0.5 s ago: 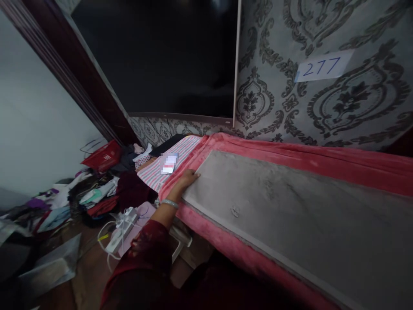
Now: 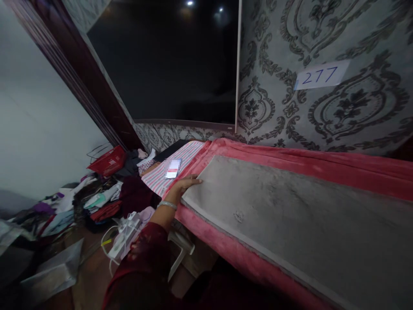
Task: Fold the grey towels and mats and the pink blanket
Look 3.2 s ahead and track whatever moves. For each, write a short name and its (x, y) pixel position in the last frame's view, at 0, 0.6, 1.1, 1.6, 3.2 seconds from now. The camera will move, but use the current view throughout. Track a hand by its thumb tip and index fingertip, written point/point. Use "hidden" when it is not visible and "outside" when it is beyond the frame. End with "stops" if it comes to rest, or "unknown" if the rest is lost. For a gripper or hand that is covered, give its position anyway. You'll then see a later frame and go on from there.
grey plush towel: (319, 220) (374, 253) (408, 265) (400, 266) (375, 259)
left hand: (204, 181)/(202, 177) (258, 169)/(267, 159) (320, 204)/(319, 200) (263, 175)/(260, 169) (271, 188)/(264, 183)

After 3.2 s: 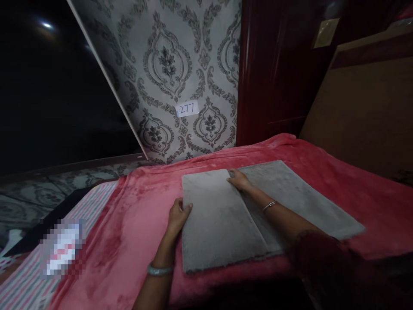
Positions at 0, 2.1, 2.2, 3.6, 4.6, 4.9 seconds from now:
grey plush towel: (253, 214) (263, 210) (264, 210) (254, 212) (247, 208) (250, 209)
left hand: (192, 204)/(187, 202) (194, 208)/(186, 200) (194, 208)/(186, 200) (192, 228)/(179, 213) (245, 196)/(240, 183) (247, 199)/(241, 184)
right hand: (228, 180)/(226, 170) (242, 199)/(239, 184) (243, 200)/(239, 185) (244, 209)/(242, 188) (309, 191)/(312, 193) (311, 191)/(306, 190)

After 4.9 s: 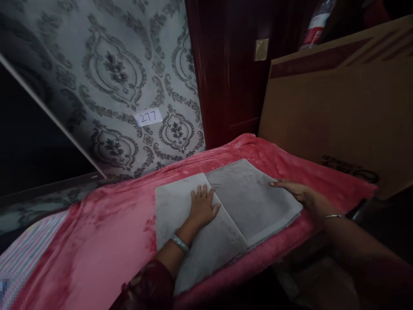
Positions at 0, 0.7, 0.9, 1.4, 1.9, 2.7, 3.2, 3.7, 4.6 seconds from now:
grey plush towel: (223, 214) (198, 233) (200, 228) stops
left hand: (219, 205)/(213, 190) (170, 192)/(175, 194) (176, 195)/(176, 193) unknown

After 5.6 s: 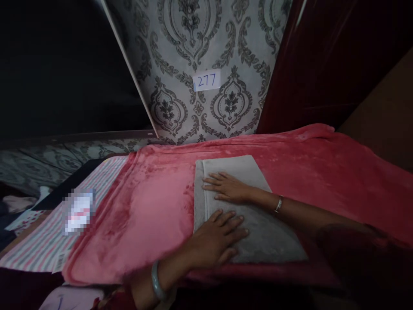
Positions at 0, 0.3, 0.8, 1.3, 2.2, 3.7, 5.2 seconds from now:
left hand: (237, 254)/(250, 232) (234, 253)/(250, 232) (235, 253)/(248, 231) (275, 269)/(294, 248) (246, 273)/(262, 259) (273, 273)/(286, 253) (207, 164)/(199, 163)
right hand: (213, 199)/(202, 189) (205, 172)/(200, 163) (213, 170)/(206, 159) (238, 196)/(226, 183) (232, 202)/(218, 194) (255, 234)/(237, 221) (250, 165)/(247, 163)

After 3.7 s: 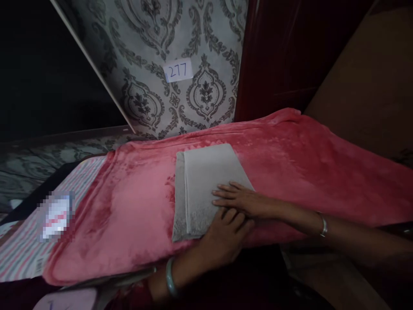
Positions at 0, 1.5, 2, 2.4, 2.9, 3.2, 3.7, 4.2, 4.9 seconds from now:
grey plush towel: (212, 189) (215, 191) (210, 151) (203, 164) (204, 190) stops
left hand: (242, 241)/(252, 223) (184, 155)/(178, 156) (169, 114)/(168, 116) (162, 180)/(159, 170) (201, 226)/(213, 214) (214, 233)/(225, 216) (213, 233)/(226, 219) (212, 234)/(225, 220) (213, 234)/(225, 213)
right hand: (229, 213)/(213, 204) (225, 153)/(224, 152) (228, 112)/(229, 108) (249, 163)/(251, 155) (219, 197)/(204, 189) (204, 196)/(191, 188) (207, 168)/(203, 158) (195, 186)/(187, 175) (231, 158)/(232, 149)

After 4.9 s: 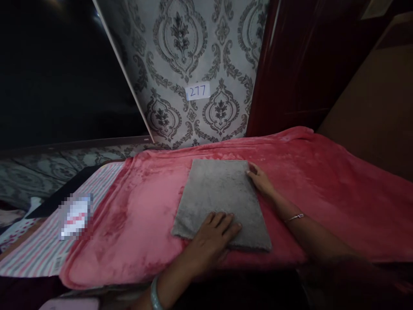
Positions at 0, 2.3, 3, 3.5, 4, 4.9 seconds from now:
grey plush towel: (221, 201) (218, 188) (220, 210) (215, 208) (213, 205) (219, 207)
right hand: (245, 171)/(245, 162) (275, 181)/(273, 173) (248, 186)/(243, 176) (246, 193)/(244, 186) (246, 185)/(248, 175) (243, 192)/(251, 176)

